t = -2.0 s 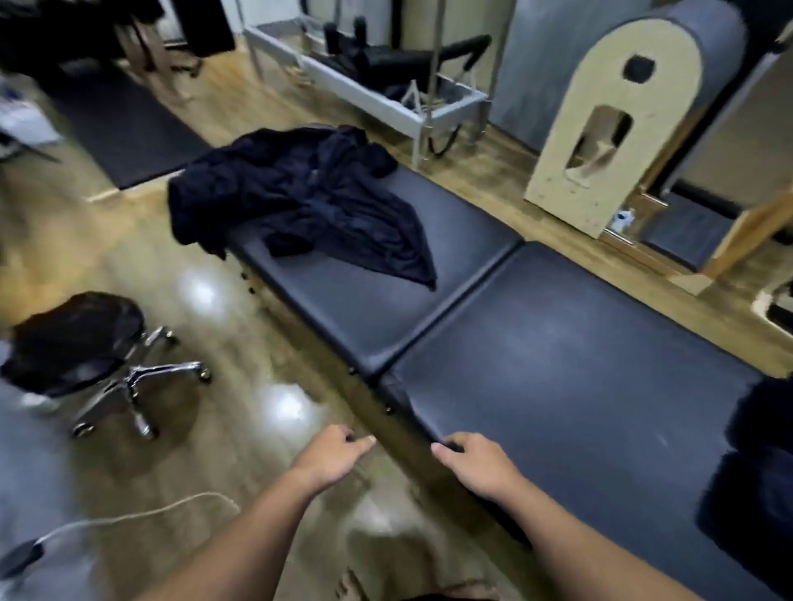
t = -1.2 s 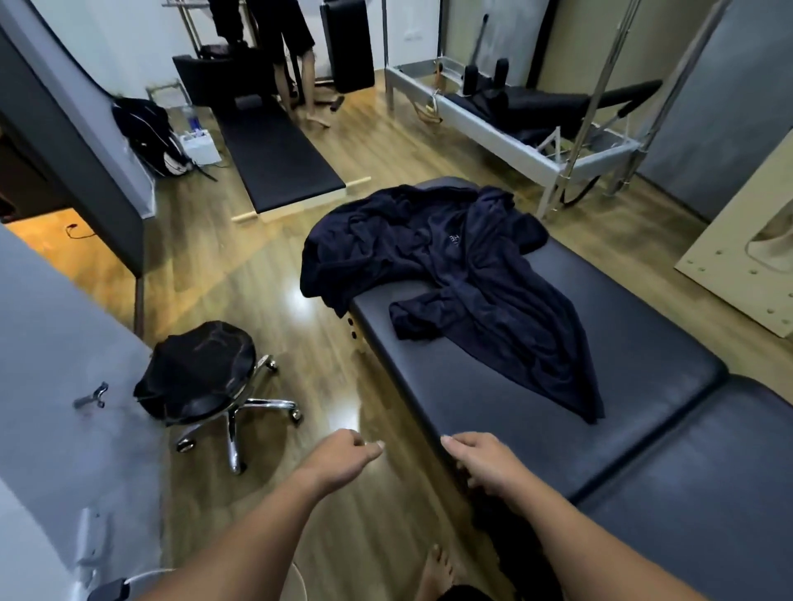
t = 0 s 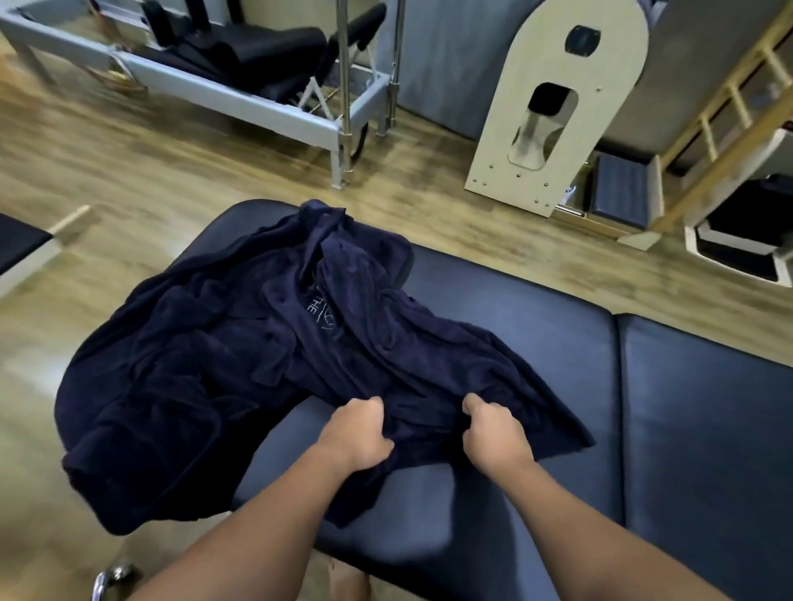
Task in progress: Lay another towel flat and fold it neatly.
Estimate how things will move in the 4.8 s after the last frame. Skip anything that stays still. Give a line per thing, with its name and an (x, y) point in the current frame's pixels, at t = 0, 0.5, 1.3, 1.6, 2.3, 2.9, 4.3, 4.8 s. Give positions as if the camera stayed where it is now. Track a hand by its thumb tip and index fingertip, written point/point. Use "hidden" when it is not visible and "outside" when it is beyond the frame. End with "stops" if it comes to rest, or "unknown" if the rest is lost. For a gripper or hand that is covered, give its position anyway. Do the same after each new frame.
navy towel with white logo: (403, 353) (458, 406) (500, 425) (531, 476) (588, 470) (590, 447) (663, 420) (685, 435)
left hand: (387, 440)/(377, 428) (535, 529)/(512, 516) (562, 441)/(554, 434) (603, 476)/(591, 454) (713, 389)/(705, 367) (632, 546)/(631, 512) (617, 296)/(621, 272) (528, 417)/(531, 373)
right hand: (480, 433)/(467, 414) (598, 475)/(575, 447) (627, 526)/(627, 527) (769, 552)/(772, 554) outside (705, 586)/(738, 580) (709, 353)/(745, 315) (617, 490)/(606, 446)

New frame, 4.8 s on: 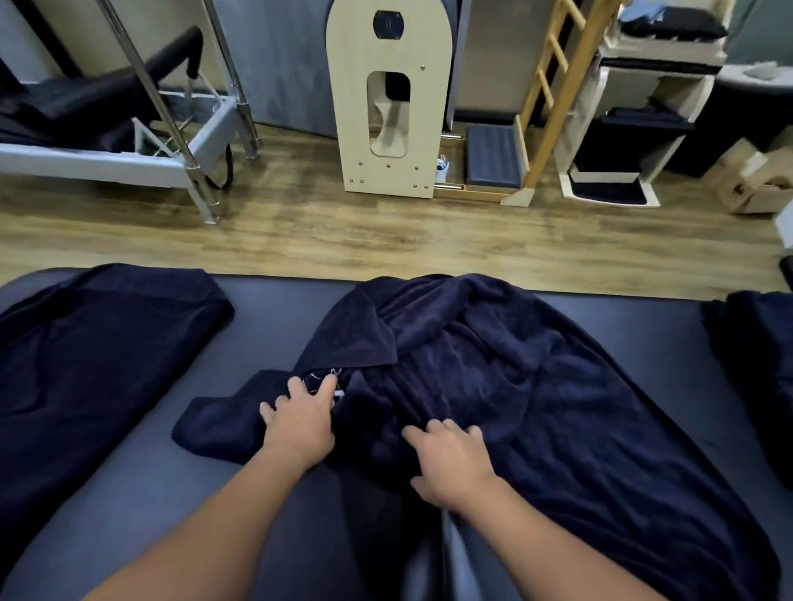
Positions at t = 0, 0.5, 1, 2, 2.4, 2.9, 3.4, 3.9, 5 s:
navy towel with white logo: (496, 397) (505, 440) (482, 415) (135, 493) (118, 528) (147, 535) (301, 484) (385, 475) (395, 412)
left hand: (327, 431)/(329, 382) (331, 481)/(342, 456) (302, 521)/(262, 509) outside outside outside (327, 428)/(339, 365) (406, 390)/(395, 393) (552, 424)/(546, 430)
right hand: (419, 480)/(412, 435) (470, 570)/(492, 551) (386, 421)/(357, 384) outside (87, 412)/(91, 391) (146, 408)/(139, 384) (466, 434)/(463, 404) (585, 405)/(581, 404) (575, 442)/(567, 407)

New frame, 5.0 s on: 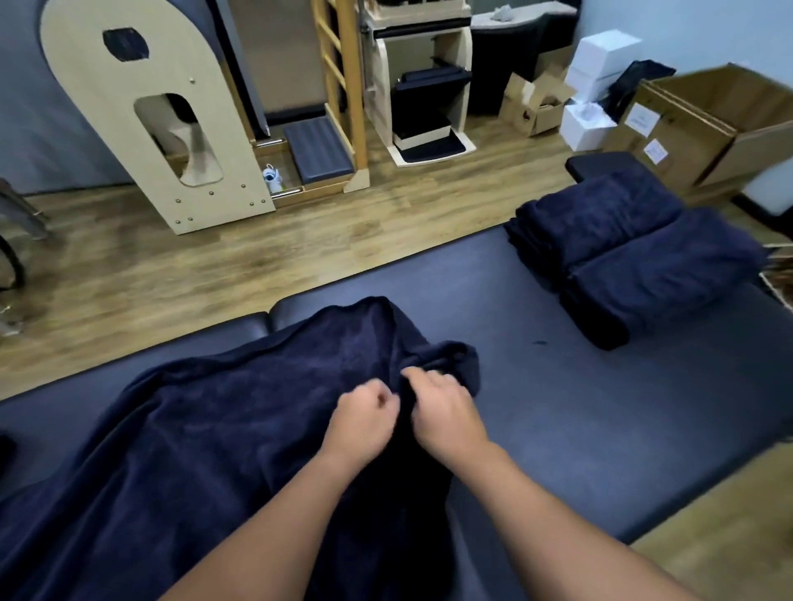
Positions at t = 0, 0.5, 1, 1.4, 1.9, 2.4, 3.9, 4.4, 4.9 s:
navy towel with white logo: (217, 477) (167, 476) (75, 517) (116, 501) (245, 439) (318, 402) outside outside outside
left hand: (396, 399)/(395, 406) (306, 401)/(308, 403) (215, 408)/(230, 396) (314, 357)/(320, 357) (423, 360)/(411, 381) (437, 368)/(439, 362) outside outside outside
right hand: (424, 404)/(411, 373) (403, 441)/(390, 431) (324, 487)/(338, 498) (537, 470)/(531, 497) (593, 511)/(612, 499) (644, 483)/(626, 467) outside/(408, 578) outside outside

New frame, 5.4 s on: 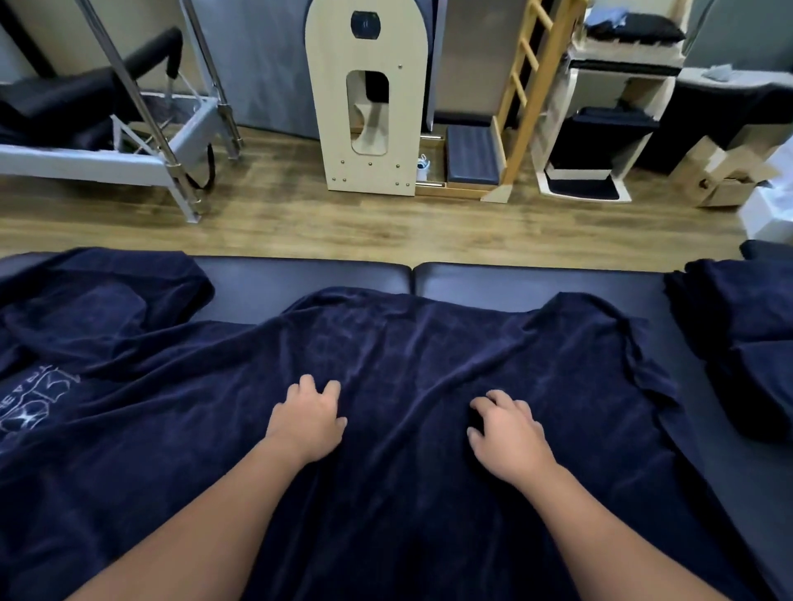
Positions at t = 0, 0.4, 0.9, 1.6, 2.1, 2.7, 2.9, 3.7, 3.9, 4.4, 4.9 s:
navy towel with white logo: (365, 434) (376, 406) (371, 376) (403, 344) (437, 339) (451, 334) (451, 335) (477, 367) (461, 377) (467, 437) (454, 490)
left hand: (345, 416)/(332, 393) (351, 371)/(348, 373) (354, 295)/(352, 298) (524, 380)/(521, 307) (524, 382)/(529, 300) (524, 380)/(532, 298) (524, 380)/(531, 298) (522, 382)/(524, 302) (523, 428)/(534, 397) outside/(587, 584) outside
right hand: (470, 426)/(473, 402) (489, 324)/(490, 304) (490, 263)/(490, 258) (587, 307)/(602, 291) (627, 276)/(629, 273) (636, 282)/(636, 274) (630, 274)/(625, 270) (640, 451)/(648, 422) (707, 545)/(729, 514) outside outside/(749, 558)

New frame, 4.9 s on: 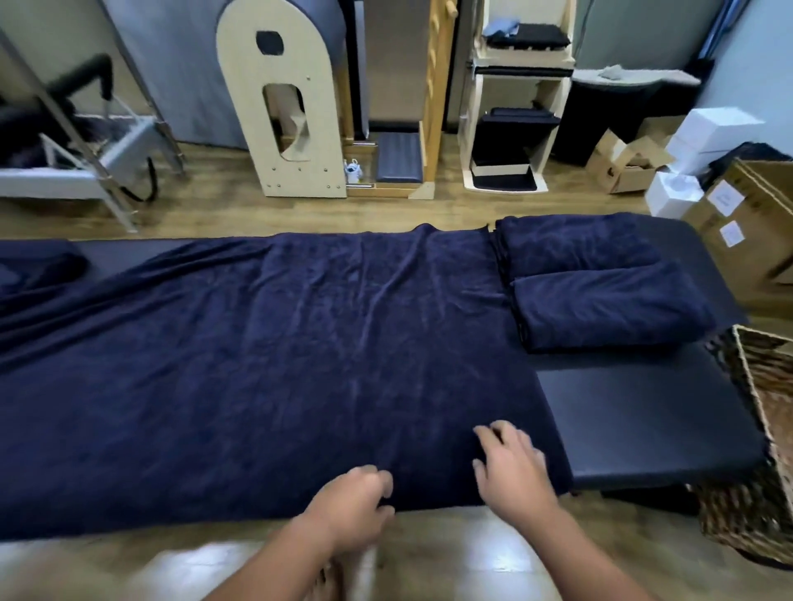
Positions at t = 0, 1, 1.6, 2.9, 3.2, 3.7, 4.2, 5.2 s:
navy towel with white logo: (211, 378) (99, 382) (95, 332) (72, 289) (17, 286) outside (51, 311) (165, 334)
left hand: (389, 503)/(382, 497) (37, 493)/(44, 467) outside outside outside outside (16, 277)/(33, 225) (185, 267)/(163, 195)
right hand: (476, 464)/(478, 431) (153, 460)/(172, 440) (113, 277)/(124, 279) (40, 295)/(64, 268) outside outside (6, 366)/(10, 363) (180, 461)/(175, 446)

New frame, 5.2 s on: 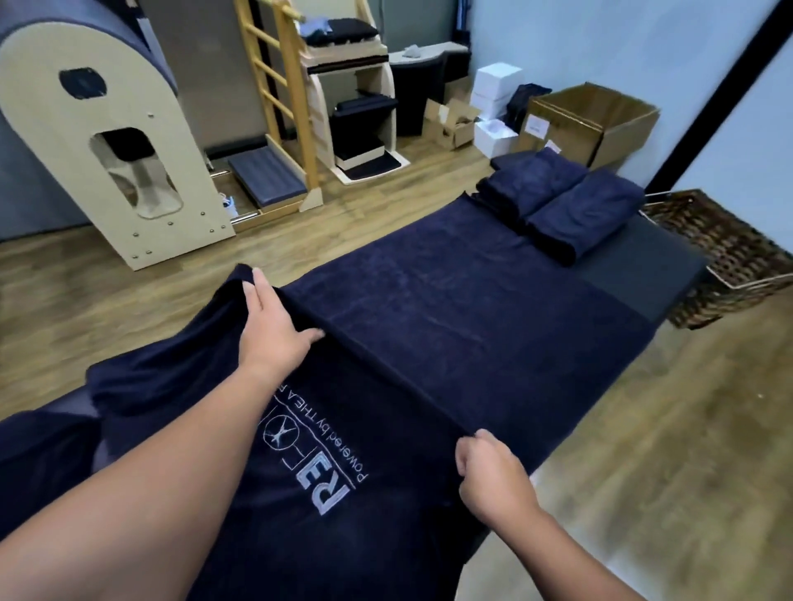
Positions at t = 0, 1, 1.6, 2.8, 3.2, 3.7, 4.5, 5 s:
navy towel with white logo: (372, 397) (464, 310) (502, 284) (453, 295) (449, 294) (448, 294) (446, 291) (437, 286)
left hand: (322, 330)/(254, 267) (483, 242)/(443, 186) (529, 230)/(499, 182) (464, 306)/(419, 254) (464, 305)/(418, 254) (464, 305)/(418, 254) (326, 300)/(322, 305) (344, 257)/(330, 227)
right hand: (495, 479)/(473, 474) (635, 350)/(601, 336) (661, 323)/(631, 311) (456, 216)/(452, 215) (459, 209)/(451, 211) (425, 234)/(423, 224) (397, 293)/(379, 267) (396, 297)/(375, 262)

